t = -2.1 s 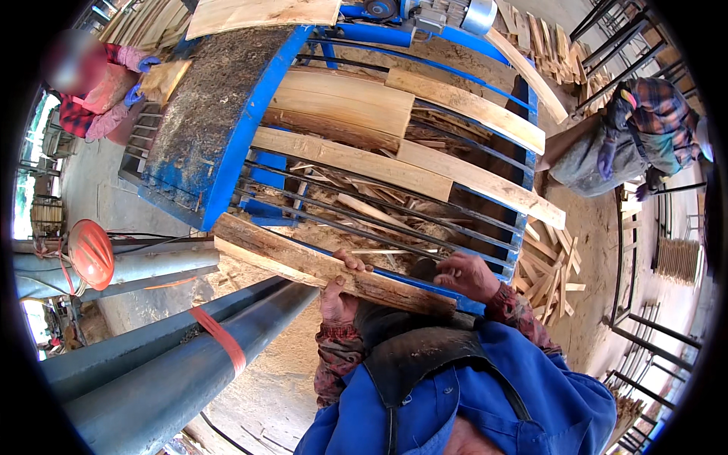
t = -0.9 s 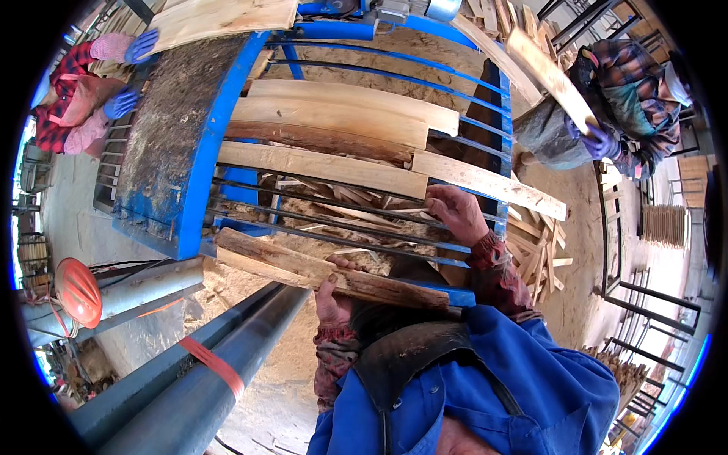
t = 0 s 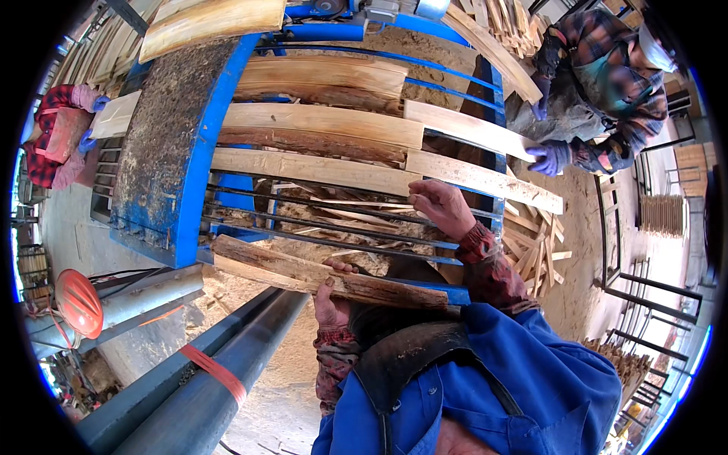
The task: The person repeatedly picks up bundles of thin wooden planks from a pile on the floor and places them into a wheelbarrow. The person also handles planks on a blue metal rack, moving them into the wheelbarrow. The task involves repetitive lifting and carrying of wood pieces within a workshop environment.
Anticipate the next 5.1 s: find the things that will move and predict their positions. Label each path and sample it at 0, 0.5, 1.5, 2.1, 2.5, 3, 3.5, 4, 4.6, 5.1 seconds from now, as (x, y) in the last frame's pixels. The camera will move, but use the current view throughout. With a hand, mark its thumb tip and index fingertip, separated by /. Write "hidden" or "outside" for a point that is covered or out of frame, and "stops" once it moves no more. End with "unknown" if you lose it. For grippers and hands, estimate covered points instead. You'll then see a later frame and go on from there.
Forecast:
bundle of bark-edged planks: (323, 278) (323, 279) (329, 283) (329, 283) (330, 283) (338, 264) (336, 274) (319, 295) (323, 295) (296, 288)
dark bark-covered plank: (314, 142) (314, 142) (314, 142) (422, 165) (449, 164) (529, 181) (349, 239) (323, 266) hidden hidden
right hand: (414, 200)/(414, 188) (426, 176)/(426, 167) (494, 195)/(499, 184) (506, 198)/(512, 176) (539, 198)/(542, 191) (599, 259)/(603, 245) (472, 304)/(475, 287) (438, 326)/(438, 299) (409, 312)/(404, 284) (386, 349)/(380, 301)

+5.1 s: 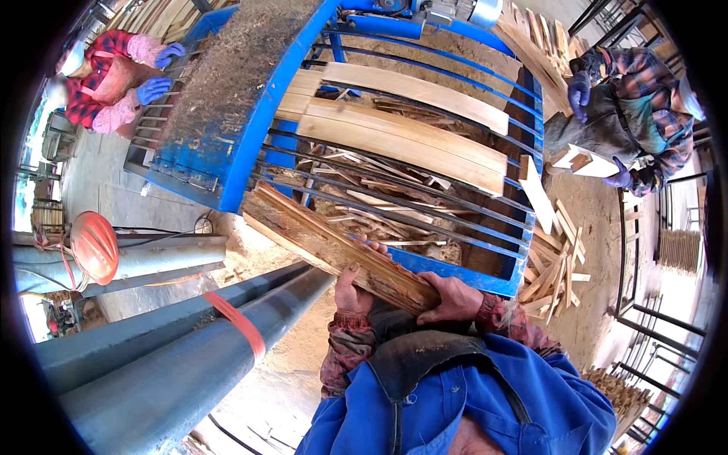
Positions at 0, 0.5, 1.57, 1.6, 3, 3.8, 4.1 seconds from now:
bundle of bark-edged planks: (338, 250) (346, 253) (381, 269) (381, 270) (344, 384) (361, 429) outside
left hand: (354, 263)/(364, 238) (361, 266)/(367, 246) (394, 278)/(397, 263) (393, 280)/(397, 264) (341, 385)/(345, 369) (359, 435)/(358, 430) outside
right hand: (419, 323)/(417, 275) (416, 328)/(417, 283) (453, 327)/(443, 286) (453, 327)/(443, 287) (395, 393)/(379, 371) (379, 396)/(380, 384) (392, 388)/(392, 381)

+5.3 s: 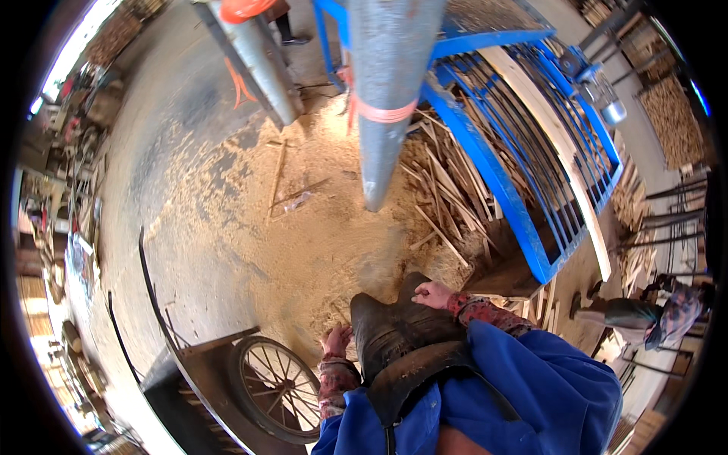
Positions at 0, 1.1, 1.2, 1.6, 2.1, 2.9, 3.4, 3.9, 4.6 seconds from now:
left hand: (337, 322)/(341, 324) (388, 254)/(388, 259) (381, 253)/(381, 258) (379, 261)/(379, 265) (384, 235)/(385, 239) (397, 216)/(395, 216) (410, 226)/(405, 228) (417, 250)/(416, 246) (421, 251)/(418, 250)
right hand: (412, 299)/(417, 293) (446, 275)/(448, 277) (444, 275)/(447, 278) (447, 272)/(450, 273) (452, 258)/(454, 260) (446, 200)/(451, 201) (438, 205)/(444, 204) (439, 216)/(445, 209) (439, 241)/(447, 233)

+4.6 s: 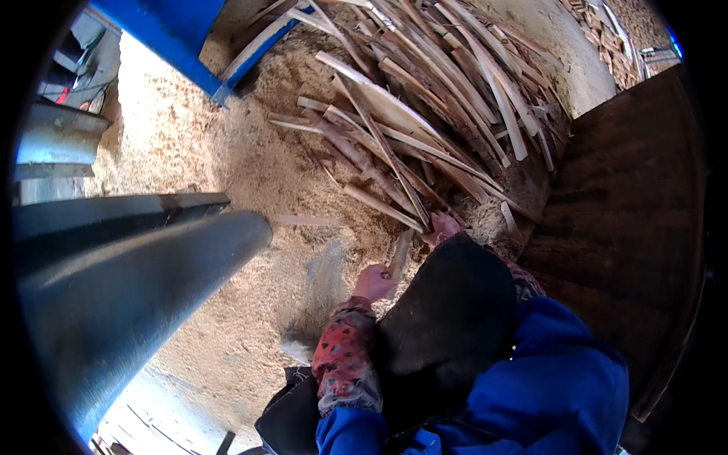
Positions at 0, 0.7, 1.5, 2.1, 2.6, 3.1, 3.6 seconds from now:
short wooden stick: (399, 256) (354, 199) (351, 159) (349, 158) (354, 158) (348, 161) (348, 160)
narrow pale wood strip: (383, 208) (383, 208) (365, 192) (360, 192) stops
thin brown wood stick: (383, 148) (402, 150) (402, 150) hidden hidden hidden hidden
long tan wood strip: (489, 77) (489, 77) (488, 84) (466, 115) (453, 109) stops
wide rough-edged wood slat: hidden (492, 39) (492, 39) (492, 39) (451, 26) (455, 61) (472, 74)
left hand: (394, 280)/(387, 274) (356, 227)/(353, 219) (373, 178)/(361, 176) (383, 170)/(363, 175) (385, 171)/(363, 177) (383, 176)/(362, 180) (382, 177)/(361, 178)
right hand: (421, 237)/(431, 215) (463, 147)/(478, 123) (493, 118)/(500, 99) (486, 173)/(492, 145) (490, 67)/(494, 49) (483, 86)/(492, 72) (479, 77)/(489, 68)

